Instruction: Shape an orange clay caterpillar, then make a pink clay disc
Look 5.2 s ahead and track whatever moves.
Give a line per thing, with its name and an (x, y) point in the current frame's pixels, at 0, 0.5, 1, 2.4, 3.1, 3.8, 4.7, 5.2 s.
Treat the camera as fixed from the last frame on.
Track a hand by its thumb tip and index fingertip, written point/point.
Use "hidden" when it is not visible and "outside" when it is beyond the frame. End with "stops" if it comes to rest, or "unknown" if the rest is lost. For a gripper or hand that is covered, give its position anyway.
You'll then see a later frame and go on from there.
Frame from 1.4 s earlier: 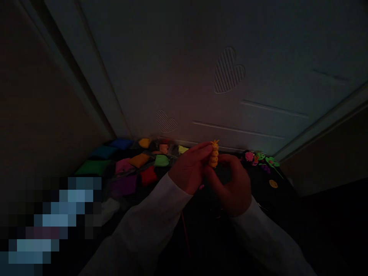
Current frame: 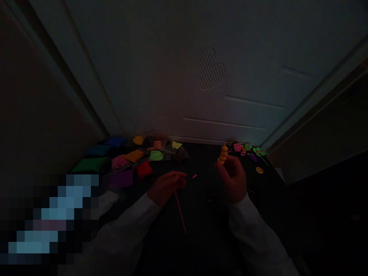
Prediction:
orange clay caterpillar: (223, 155) (225, 154) (224, 154) (205, 167) (255, 161) (251, 162) stops
right hand: (219, 165)/(223, 159) (222, 164)/(225, 159) (221, 164)/(225, 160) (206, 177)/(208, 170) (254, 167)/(257, 167) (253, 166)/(257, 166) (188, 230)/(183, 223) (191, 222)/(188, 220)

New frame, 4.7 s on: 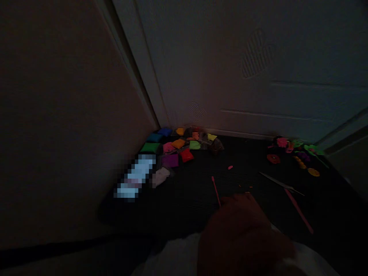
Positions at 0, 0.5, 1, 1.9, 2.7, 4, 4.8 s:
thin pink sculpting tool: (217, 193) (223, 191) (232, 194) stops
tiny orange clay scraps: (248, 192) hidden hidden hidden (234, 163) stops
right hand: (226, 210)/(221, 203) (228, 205)/(224, 202) (247, 201)/(244, 195) (250, 194)/(247, 194) (238, 165)/(235, 164) (235, 169)/(234, 165) (235, 170)/(234, 167)

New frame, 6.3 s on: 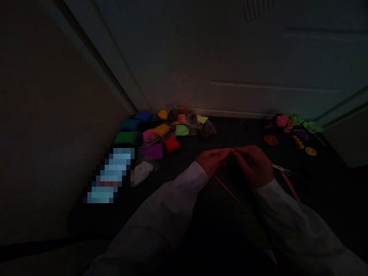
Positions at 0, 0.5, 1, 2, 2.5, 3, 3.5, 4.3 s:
tiny orange clay scraps: (232, 150) (232, 152) (230, 158) (242, 150) (242, 150) (229, 154) (228, 155) hidden
left hand: (228, 151)/(232, 149) (229, 153)/(231, 151) (230, 155)/(229, 155) (211, 141)/(212, 142) (216, 143)/(217, 145) (230, 155)/(231, 154) (227, 154)/(229, 155) (216, 143)/(213, 142)
right hand: (236, 155)/(233, 150) (234, 157)/(234, 156) (231, 160)/(235, 157) (242, 152)/(241, 151) (244, 153)/(237, 146) (232, 160)/(227, 153) (231, 161)/(227, 155) (230, 154)/(227, 148)

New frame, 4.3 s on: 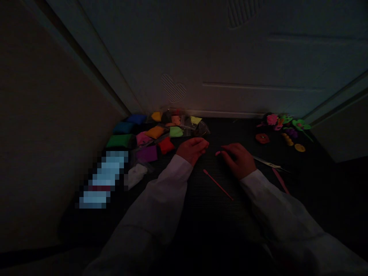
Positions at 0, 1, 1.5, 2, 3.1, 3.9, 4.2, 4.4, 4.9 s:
small pink clay piece: (217, 153) (223, 149) (223, 149) (223, 147) (226, 148) (227, 148) (226, 151) (230, 152) (227, 153)
left hand: (208, 143)/(206, 142) (211, 151)/(209, 150) (211, 150)/(208, 150) (213, 152)/(208, 145) (210, 146)/(206, 145) (211, 147)/(210, 144) stops
right hand: (222, 153)/(220, 147) (225, 150)/(221, 147) (226, 149)/(223, 147) (224, 150)/(221, 144) (224, 150)/(221, 144) (227, 148)/(222, 143) (224, 152)/(225, 151) (222, 154)/(229, 154) (225, 151)/(226, 156)

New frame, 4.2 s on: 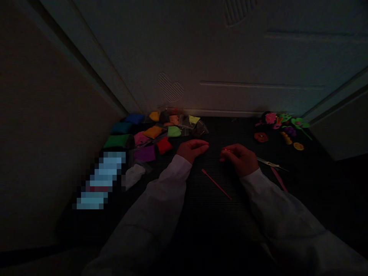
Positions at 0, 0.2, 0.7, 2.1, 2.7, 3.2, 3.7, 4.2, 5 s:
small pink clay piece: (225, 150) (228, 152) (225, 152) (225, 150) (230, 149) (228, 145) (226, 146) (213, 151) (216, 150)
left hand: (209, 147)/(208, 144) (210, 147)/(208, 144) (210, 146)/(208, 144) (210, 146)/(208, 144) (209, 146)/(208, 144) (209, 145)/(208, 143) (209, 147)/(206, 140) (202, 139)/(201, 140) (204, 144)/(201, 138)
right hand: (222, 152)/(223, 151) (220, 153)/(228, 153) (223, 151)/(224, 156) (221, 152)/(225, 151) (227, 148)/(232, 158) (229, 147)/(223, 140) (226, 148)/(222, 142) (212, 153)/(212, 149) (215, 151)/(218, 150)

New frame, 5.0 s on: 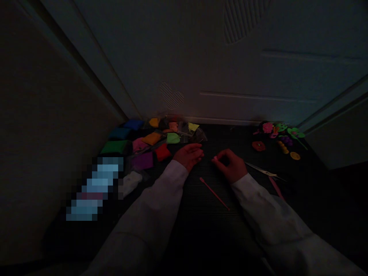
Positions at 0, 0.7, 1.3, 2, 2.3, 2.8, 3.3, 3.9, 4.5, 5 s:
thin pink sculpting tool: (214, 193) (216, 191) (231, 157) (233, 153) (235, 159) stops
small pink clay piece: (215, 159) (208, 182) (214, 172) (222, 161) (214, 166) (215, 165) (215, 163) (214, 166) stops
left hand: (203, 152)/(200, 146) (200, 149)/(198, 145) (201, 151)/(199, 145) (202, 151)/(201, 147) (202, 152)/(199, 154) (199, 154)/(201, 151) (197, 154)/(199, 149) (198, 151)/(198, 148) (200, 155)/(199, 149) (199, 157)/(200, 150)
right hand: (214, 160)/(217, 158) (208, 185)/(203, 184) (232, 155)/(229, 150) (220, 164)/(222, 162) (212, 168)/(218, 172) (212, 167)/(214, 169) (214, 165)/(211, 164) (212, 169)/(214, 168) stops

